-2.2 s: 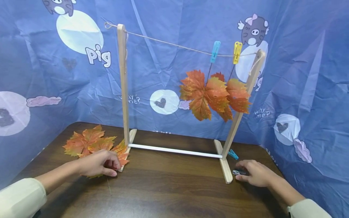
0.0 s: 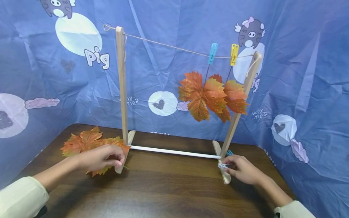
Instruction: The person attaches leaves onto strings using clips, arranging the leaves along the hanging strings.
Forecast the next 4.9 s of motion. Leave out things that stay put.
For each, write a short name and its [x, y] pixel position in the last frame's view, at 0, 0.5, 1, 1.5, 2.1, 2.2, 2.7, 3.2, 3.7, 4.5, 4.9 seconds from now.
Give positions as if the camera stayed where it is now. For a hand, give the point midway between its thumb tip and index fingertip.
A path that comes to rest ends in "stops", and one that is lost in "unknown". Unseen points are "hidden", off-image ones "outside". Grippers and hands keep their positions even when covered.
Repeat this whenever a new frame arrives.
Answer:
orange maple leaf: [106, 154] [111, 160] [124, 163] [139, 158] [152, 152] [153, 149] [160, 137] [164, 125] [167, 115] [173, 101] [175, 101]
gray clothespin: [224, 166] [213, 163] [202, 154] [197, 145] [192, 131] [191, 129] [191, 106] [194, 82] [196, 59] [191, 39] [192, 42]
left hand: [123, 163] [133, 155] [146, 143] [158, 135] [165, 126] [166, 124] [170, 111] [173, 99] [175, 88] [179, 71] [181, 71]
right hand: [219, 164] [209, 160] [199, 151] [193, 142] [189, 130] [189, 127] [188, 104] [190, 80] [190, 58] [188, 36] [189, 37]

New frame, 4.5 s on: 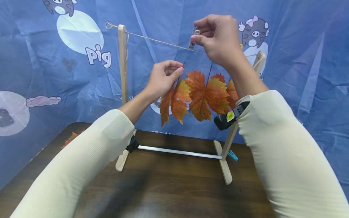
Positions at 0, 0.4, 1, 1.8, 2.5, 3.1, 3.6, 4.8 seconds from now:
orange maple leaf: [175, 100] [177, 100] [179, 98] [181, 94] [182, 94] [184, 95] [181, 94] [181, 94]
gray clothespin: [194, 38] [195, 41] [193, 44] [193, 47] [194, 48] stops
left hand: [181, 70] [183, 70] [185, 67] [187, 64] [188, 65] [185, 66] [176, 73] [131, 117]
right hand: [191, 35] [192, 36] [189, 40] [189, 44] [190, 43] [191, 41] [209, 38] [261, 89]

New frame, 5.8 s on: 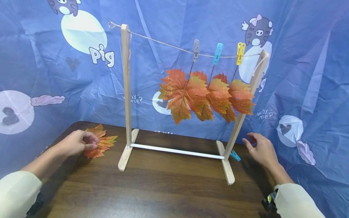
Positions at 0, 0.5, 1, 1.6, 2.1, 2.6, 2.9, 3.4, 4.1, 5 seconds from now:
orange maple leaf: [97, 142] [97, 142] [97, 141] [102, 140] [103, 141] [102, 141] [102, 141] [103, 143] [101, 155] [106, 164]
blue clothespin: [235, 156] [235, 156] [235, 155] [235, 155] [236, 156] [236, 156] [236, 157] [237, 159] [235, 165] [212, 157]
left hand: [101, 143] [87, 151] [89, 155] [99, 157] [104, 157] [109, 161] [109, 161] [115, 157] [120, 155] [136, 147]
right hand: [240, 136] [233, 148] [230, 152] [228, 151] [231, 153] [230, 153] [230, 154] [231, 155] [228, 162] [207, 154]

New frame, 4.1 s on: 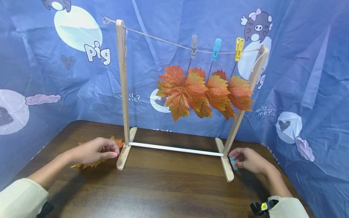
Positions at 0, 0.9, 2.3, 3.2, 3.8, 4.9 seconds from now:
orange maple leaf: [98, 154] [104, 163] [146, 144] [151, 125] [153, 115] [152, 103]
blue clothespin: [233, 163] [211, 155] [178, 123] [176, 89] [173, 65] [172, 33]
left hand: [118, 154] [135, 145] [158, 119] [160, 99] [163, 88] [159, 73]
right hand: [227, 159] [205, 151] [177, 121] [175, 88] [172, 63] [171, 31]

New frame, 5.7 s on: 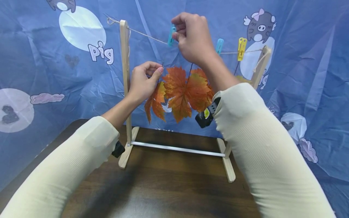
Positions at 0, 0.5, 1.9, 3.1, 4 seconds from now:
orange maple leaf: [155, 102] [156, 102] [161, 93] [162, 92] [163, 91]
blue clothespin: [172, 36] [172, 37] [169, 46] [169, 44] [170, 42]
left hand: [162, 70] [162, 70] [166, 62] [167, 60] [161, 70]
right hand: [171, 32] [172, 32] [170, 40] [168, 39] [179, 34]

